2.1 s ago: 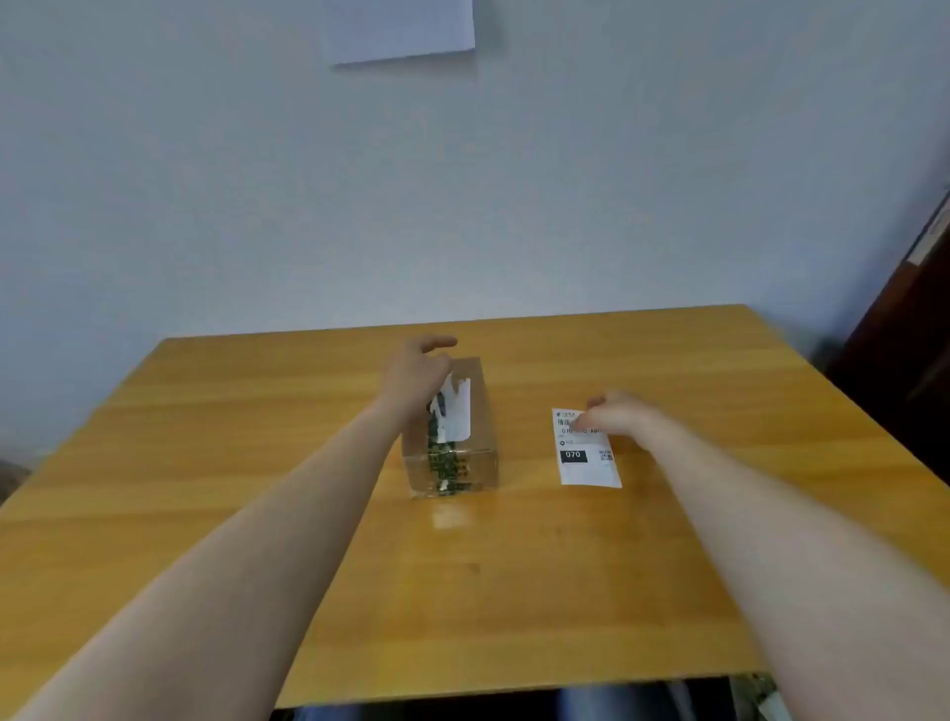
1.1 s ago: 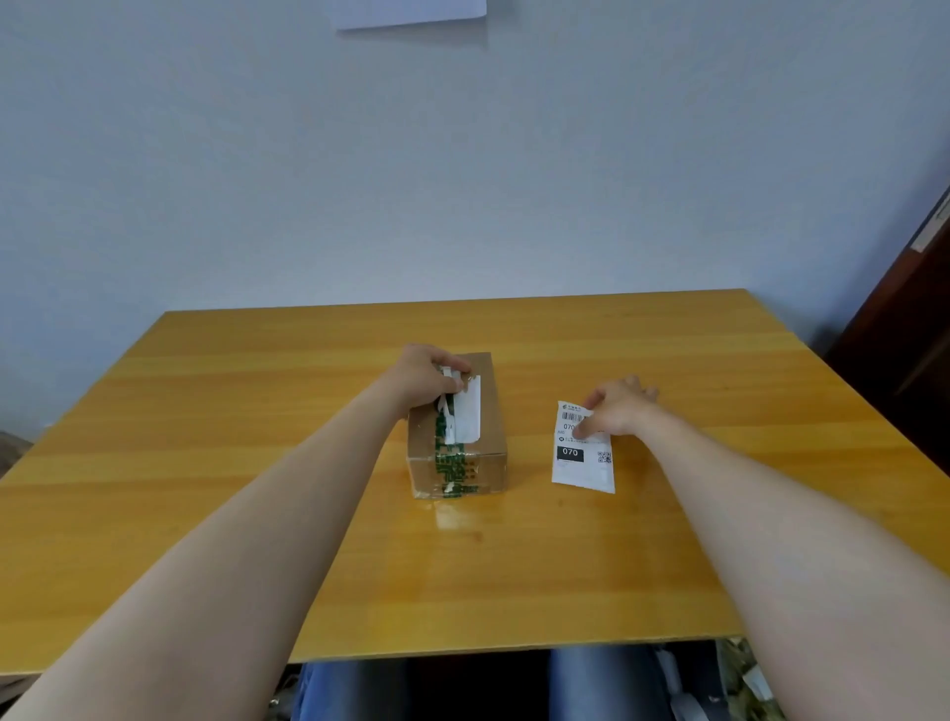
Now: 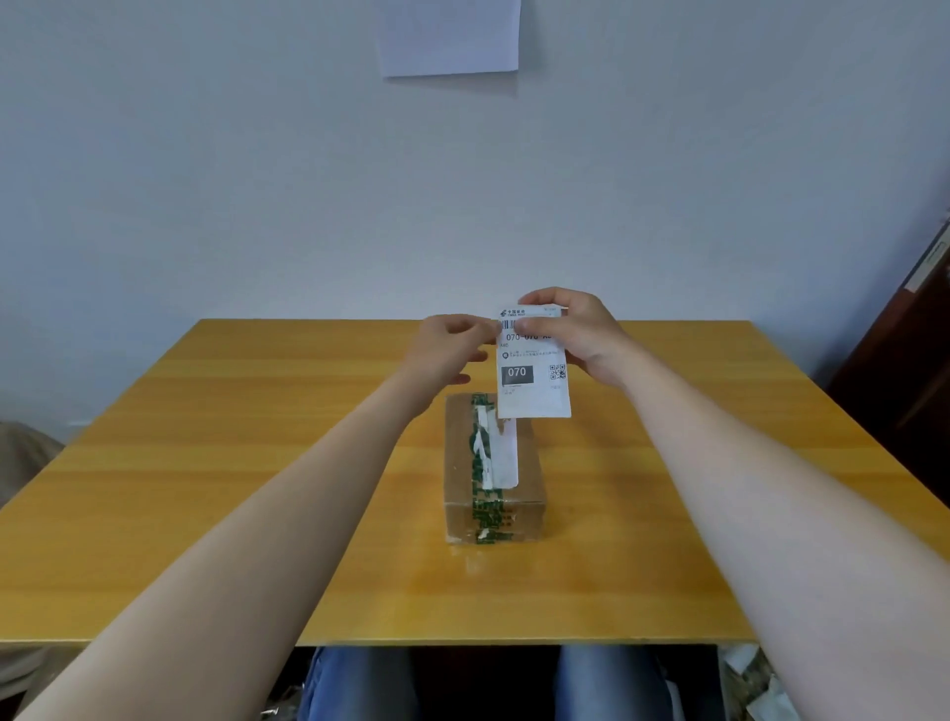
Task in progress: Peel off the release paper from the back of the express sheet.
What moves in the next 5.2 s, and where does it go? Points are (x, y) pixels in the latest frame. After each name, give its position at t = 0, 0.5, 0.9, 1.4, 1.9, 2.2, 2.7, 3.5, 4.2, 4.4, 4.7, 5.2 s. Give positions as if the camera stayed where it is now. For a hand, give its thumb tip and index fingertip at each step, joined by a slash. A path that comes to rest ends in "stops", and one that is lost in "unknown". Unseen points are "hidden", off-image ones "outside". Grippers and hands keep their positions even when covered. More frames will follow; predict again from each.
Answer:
printed white express label: (533, 361) (489, 361) (493, 367) (506, 367) (505, 367) (505, 367) (500, 361) (508, 331) (514, 320) (516, 318) (516, 309) (529, 276)
blank white release paper: hidden hidden hidden hidden hidden hidden hidden (487, 295) (484, 296) (483, 296) (479, 296) (463, 284)
left hand: (496, 321)/(501, 329) (475, 321)/(479, 325) (489, 323)/(488, 320) (487, 310)/(493, 325) (481, 307)/(491, 323) (480, 311)/(489, 325) (476, 307)/(489, 317) (475, 292)/(485, 299) (463, 297)/(478, 309) (460, 298)/(473, 312) (452, 300)/(464, 311) (432, 306)/(441, 311)
right hand: (516, 330)/(520, 310) (502, 308)/(511, 308) (497, 314)/(493, 316) (500, 317)/(496, 317) (499, 315)/(493, 317) (496, 316)/(493, 318) (493, 308)/(491, 316) (510, 289)/(503, 299) (528, 286)/(518, 295) (532, 287)/(524, 294) (538, 286)/(528, 292) (564, 279)/(555, 289)

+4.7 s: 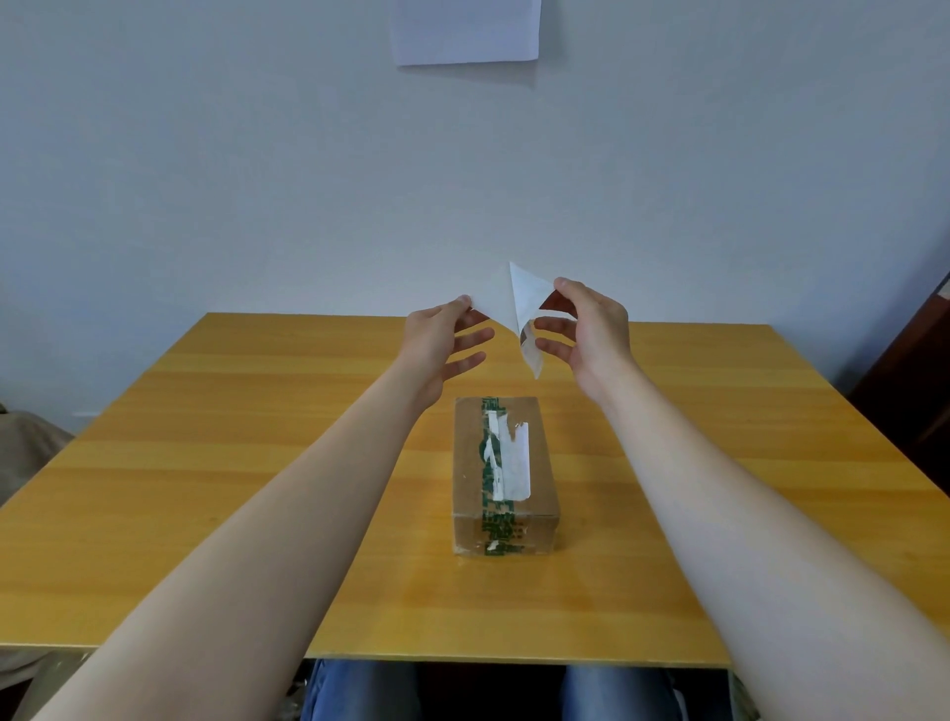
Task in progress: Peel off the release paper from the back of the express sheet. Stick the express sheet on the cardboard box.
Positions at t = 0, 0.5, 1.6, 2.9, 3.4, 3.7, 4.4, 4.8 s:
printed white express label: (531, 312) (546, 278) (558, 289) (572, 288) (548, 300) (503, 312) (499, 354) (480, 346)
blank white release paper: (496, 300) (479, 287) (472, 302) (362, 351) (267, 439) stops
left hand: (465, 301)/(477, 313) (444, 307)/(453, 312) (423, 323)/(432, 324) (330, 342)/(343, 341) (316, 344)/(312, 341) (463, 319)/(478, 299) (503, 320)/(498, 318) (468, 303)/(479, 317)
right hand: (555, 288)/(545, 294) (583, 281)/(573, 291) (607, 302)/(577, 288) (600, 319)/(574, 306) (575, 321)/(556, 320) (533, 317)/(519, 324) (512, 324)/(494, 329) (504, 350)/(497, 351)

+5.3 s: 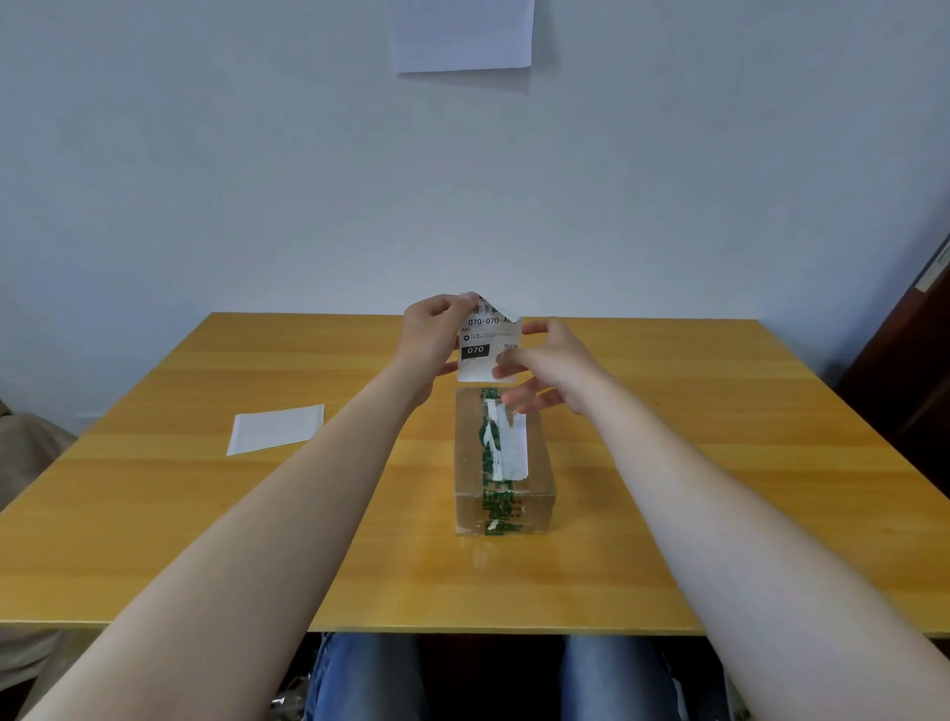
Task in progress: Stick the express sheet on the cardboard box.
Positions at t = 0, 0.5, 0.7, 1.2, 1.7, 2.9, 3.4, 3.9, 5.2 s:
printed white express label: (488, 339) (490, 334) (493, 339) (494, 345) (512, 354) (512, 406) (508, 420) stops
left hand: (472, 295)/(481, 308) (480, 318)/(472, 308) (482, 345)/(475, 339) (502, 392)/(471, 339) (483, 350)/(485, 355) (498, 441)/(505, 428) (497, 457)/(497, 452) (494, 461)/(492, 454) (491, 463)/(491, 456)
right hand: (499, 361)/(519, 336) (506, 316)/(505, 320) (516, 313)/(513, 317) (526, 334)/(528, 341) (536, 335)/(538, 343) (510, 377)/(520, 386) (504, 387)/(512, 389) (505, 390)/(510, 390) (497, 396)/(502, 396)

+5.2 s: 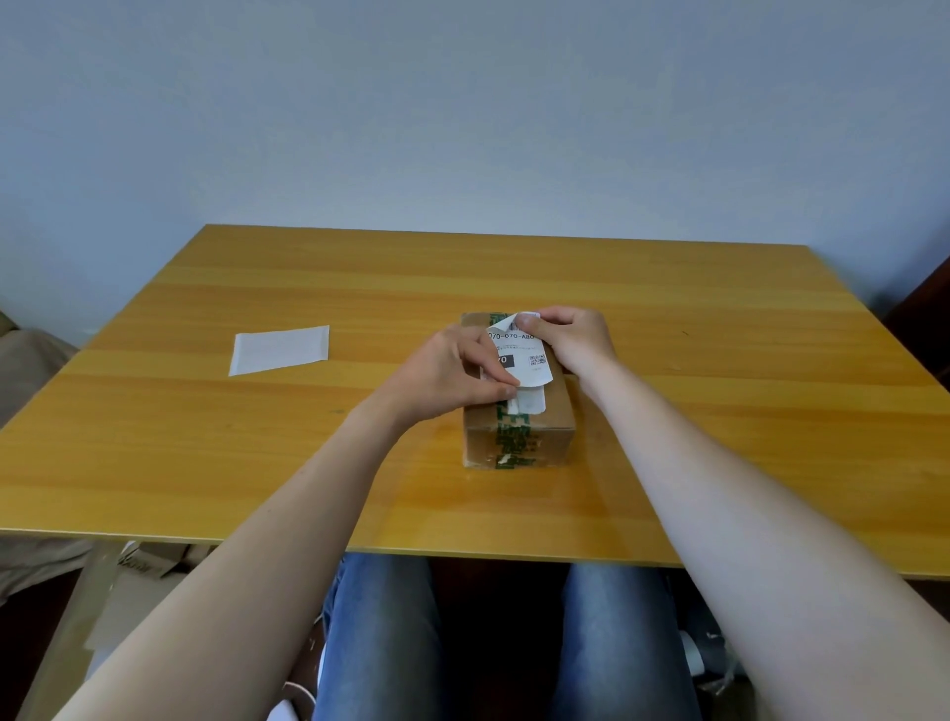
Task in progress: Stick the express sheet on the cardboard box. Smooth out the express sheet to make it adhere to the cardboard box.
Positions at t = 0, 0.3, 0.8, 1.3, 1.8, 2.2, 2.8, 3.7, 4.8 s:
brown cardboard box with green tape: (517, 392) (517, 392) (517, 392) (505, 394) (512, 376) (511, 347) (506, 318) (509, 324) (517, 310)
printed white express label: (521, 352) (520, 354) (516, 355) (505, 356) (509, 344) (511, 322) (506, 299) (509, 306) (508, 288)
left hand: (508, 392)/(508, 385) (513, 397)/(517, 389) (516, 397)/(516, 392) (508, 359)/(462, 298) (505, 331)/(458, 294) (508, 305)/(467, 270) (497, 277)/(476, 255) (501, 261)/(475, 268) (508, 277)/(481, 255)
right hand: (516, 321)/(521, 321) (514, 323)/(521, 323) (512, 320)/(522, 319) (508, 328)/(529, 307) (504, 338)/(526, 295) (508, 315)/(525, 282) (504, 278)/(521, 263) (505, 262)/(523, 271) (504, 280)/(515, 250)

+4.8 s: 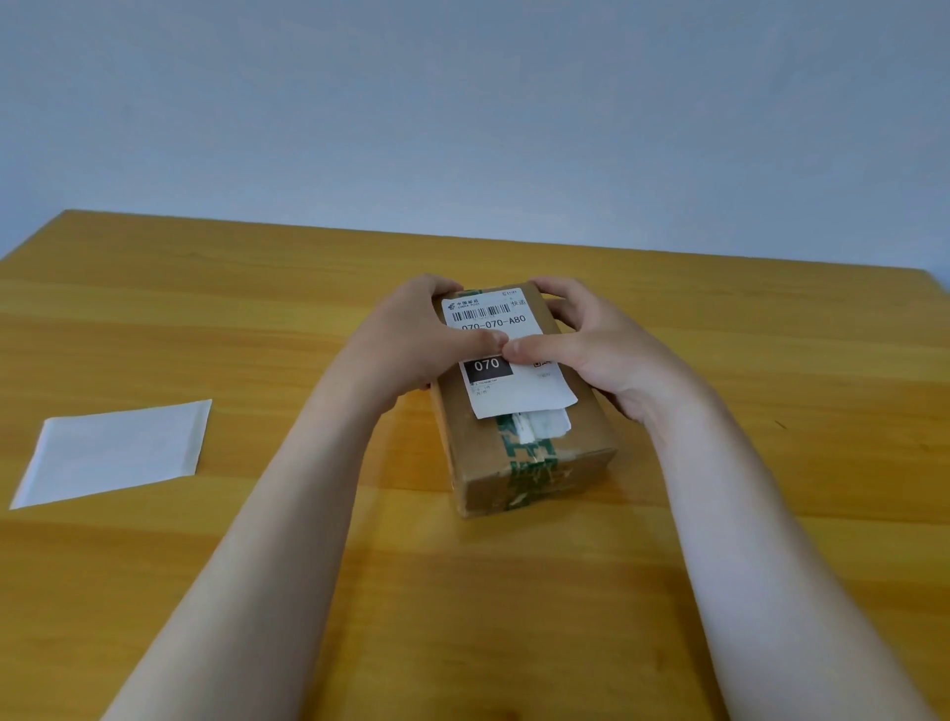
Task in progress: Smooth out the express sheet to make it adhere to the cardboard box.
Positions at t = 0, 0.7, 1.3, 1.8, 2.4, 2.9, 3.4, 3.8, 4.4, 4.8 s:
brown cardboard box with green tape: (518, 403) (519, 427) (523, 437) (527, 394) (526, 408) (526, 435) (529, 444) (528, 423) (527, 428) (525, 438)
printed white express label: (505, 352) (512, 379) (516, 389) (512, 345) (511, 357) (518, 389) (520, 396) (516, 377) (515, 382) (515, 395)
left hand: (504, 337)/(462, 289) (497, 318)/(465, 315) (495, 304)/(471, 323) (514, 331)/(462, 269) (510, 324)/(464, 295) (505, 318)/(463, 321) (509, 309)/(462, 327) (514, 322)/(479, 319) (510, 341)/(466, 336) (502, 322)/(453, 340)
right hand: (498, 352)/(517, 284) (500, 336)/(531, 315) (507, 307)/(540, 315) (513, 355)/(527, 278) (513, 341)/(523, 289) (510, 329)/(522, 312) (516, 311)/(520, 314) (511, 359)/(505, 308) (500, 363)/(497, 312) (497, 346)/(495, 325)

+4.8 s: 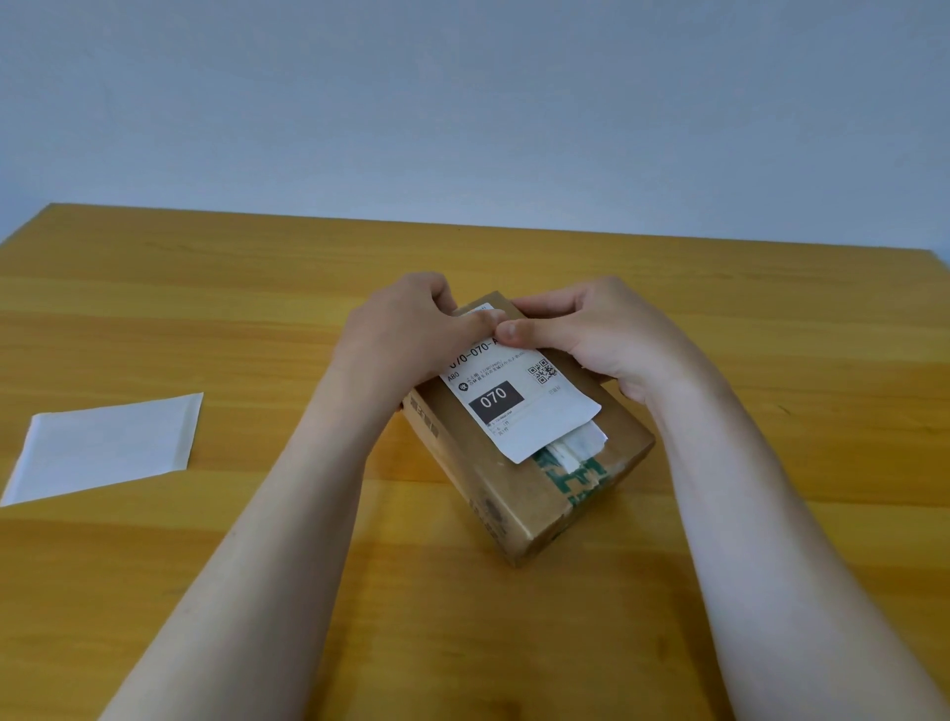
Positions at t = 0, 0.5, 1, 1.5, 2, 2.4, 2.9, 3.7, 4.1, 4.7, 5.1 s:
brown cardboard box with green tape: (522, 427) (519, 414) (510, 411) (505, 414) (508, 423) (499, 415) (489, 387) (503, 402) (507, 399) (511, 369) (513, 380)
printed white express label: (512, 384) (505, 369) (495, 363) (493, 367) (496, 380) (483, 376) (481, 349) (491, 369) (497, 365) (498, 335) (495, 349)
left hand: (497, 309)/(447, 328) (476, 283)/(450, 307) (504, 345)/(475, 311) (494, 327)/(453, 320) (489, 311)/(440, 326) (465, 287)/(433, 315) (478, 287)/(429, 266) (482, 305)/(426, 306) (460, 284)/(433, 307) (493, 314)/(455, 295) (494, 309)/(440, 311)
right hand: (493, 333)/(491, 312) (487, 306)/(486, 297) (479, 367)/(476, 324) (479, 346)/(478, 325) (483, 327)/(487, 332) (483, 306)/(498, 294) (486, 319)/(520, 291) (484, 322)/(540, 342) (511, 303)/(546, 341) (488, 322)/(534, 267) (487, 323)/(523, 283)

